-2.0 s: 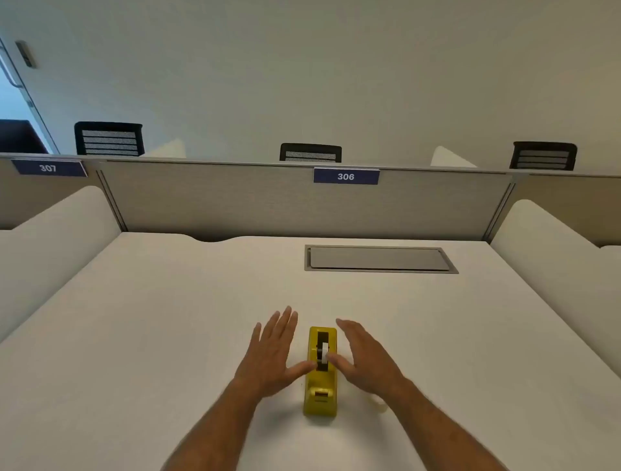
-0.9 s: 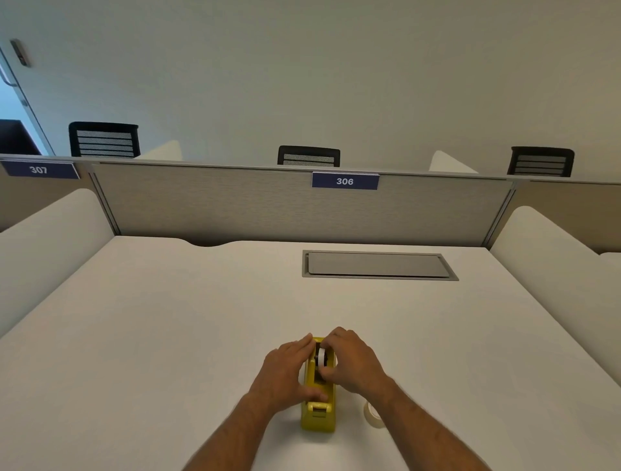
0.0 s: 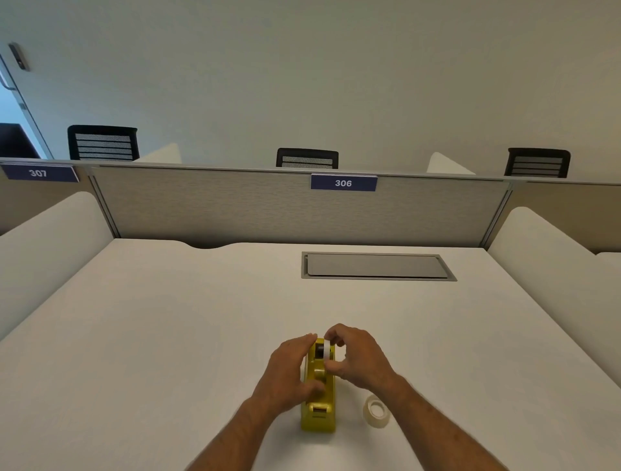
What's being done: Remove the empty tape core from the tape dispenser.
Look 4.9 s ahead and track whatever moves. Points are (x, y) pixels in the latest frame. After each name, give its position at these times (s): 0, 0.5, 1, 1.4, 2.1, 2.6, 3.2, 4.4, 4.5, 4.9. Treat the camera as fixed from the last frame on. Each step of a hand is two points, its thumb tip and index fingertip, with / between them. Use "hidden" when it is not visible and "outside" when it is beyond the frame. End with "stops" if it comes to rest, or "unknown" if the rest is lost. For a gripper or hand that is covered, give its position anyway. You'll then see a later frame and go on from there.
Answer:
empty white tape core: (327, 350) (324, 343) (325, 346) (329, 351) (329, 352) (329, 353) (334, 341) stops
black dispenser axle: (320, 351) (319, 345) (329, 347) (331, 351) (331, 352) (331, 353) hidden (334, 342) stops
left hand: (327, 383)/(316, 334) (317, 349)/(322, 331) (320, 347)/(324, 333) (322, 346)/(332, 336) (323, 346)/(332, 337) (324, 345)/(332, 338) (338, 346)/(332, 326) (330, 333)/(333, 326) (326, 336)/(329, 326) (322, 341)/(324, 329)
right hand: (320, 365)/(323, 340) (319, 357)/(321, 334) (329, 349)/(326, 334) (330, 352)/(327, 337) (330, 351)/(327, 340) (331, 352)/(328, 343) (333, 345)/(331, 333) (338, 340)/(334, 330) stops

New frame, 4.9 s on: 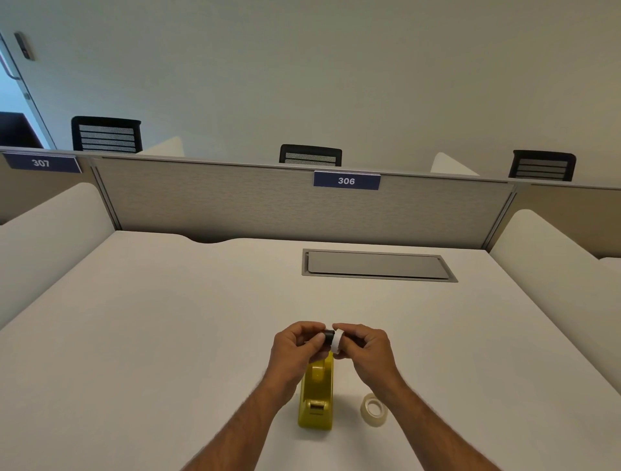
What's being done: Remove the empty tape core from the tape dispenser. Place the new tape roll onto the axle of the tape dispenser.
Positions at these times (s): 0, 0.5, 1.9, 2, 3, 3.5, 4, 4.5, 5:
empty white tape core: (337, 341) (360, 364) hidden hidden (361, 385) stops
black dispenser axle: (329, 338) (321, 343) (324, 352) (326, 352) (331, 354) (335, 349) (336, 350) (327, 352) (318, 354)
new clear tape roll: (374, 410) (374, 410) (353, 375) (348, 366) (338, 354) (339, 348) (339, 349) (340, 348) (326, 354)
left hand: (321, 339)/(324, 327) (319, 348)/(319, 333) (324, 355)/(323, 342) (326, 356)/(325, 342) (334, 358)/(332, 339) (336, 360)/(339, 342) (339, 360)/(339, 345) (337, 358)/(338, 346) (323, 362)/(324, 346)
right hand: (338, 338)/(333, 326) (367, 361)/(362, 362) (343, 382)/(354, 363) (341, 372)/(347, 352) (335, 362)/(334, 336) (332, 353)/(326, 345) (331, 354)/(326, 346) (332, 351)/(326, 343) (327, 359)/(316, 345)

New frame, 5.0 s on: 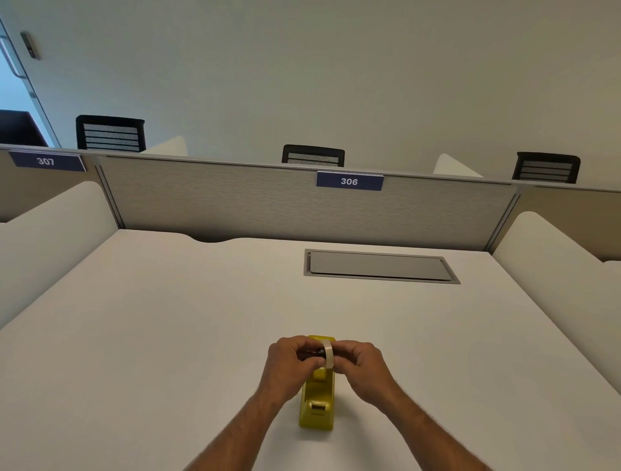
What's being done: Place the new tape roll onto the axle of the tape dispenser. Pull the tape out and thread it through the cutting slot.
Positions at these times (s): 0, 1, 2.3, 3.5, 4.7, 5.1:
left hand: (325, 363)/(326, 346) (319, 357)/(305, 322) (326, 368)/(318, 337) (328, 376)/(320, 346) stops
right hand: (329, 359)/(318, 345) (326, 355)/(321, 346) (320, 359)/(315, 343) (315, 363)/(315, 349) stops

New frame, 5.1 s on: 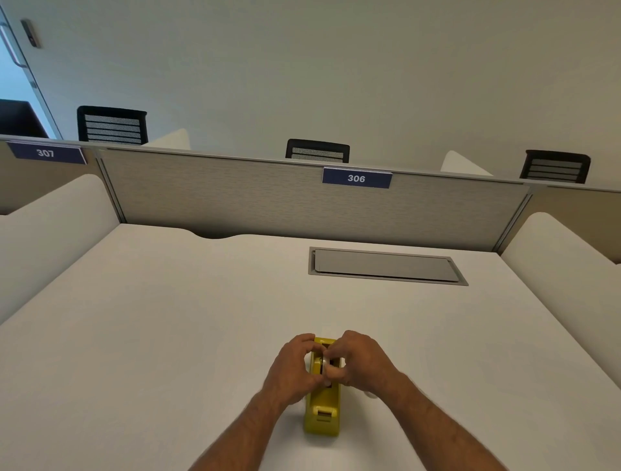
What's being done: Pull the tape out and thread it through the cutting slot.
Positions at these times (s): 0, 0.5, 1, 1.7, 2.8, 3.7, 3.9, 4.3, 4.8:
right hand: (320, 367)/(322, 358) (324, 355)/(322, 353) (320, 373)/(322, 352) (323, 354)/(321, 351) (324, 356)/(322, 353) (321, 369)/(322, 357) (323, 361)/(321, 356) (325, 358)/(323, 354) (320, 370)/(322, 355)

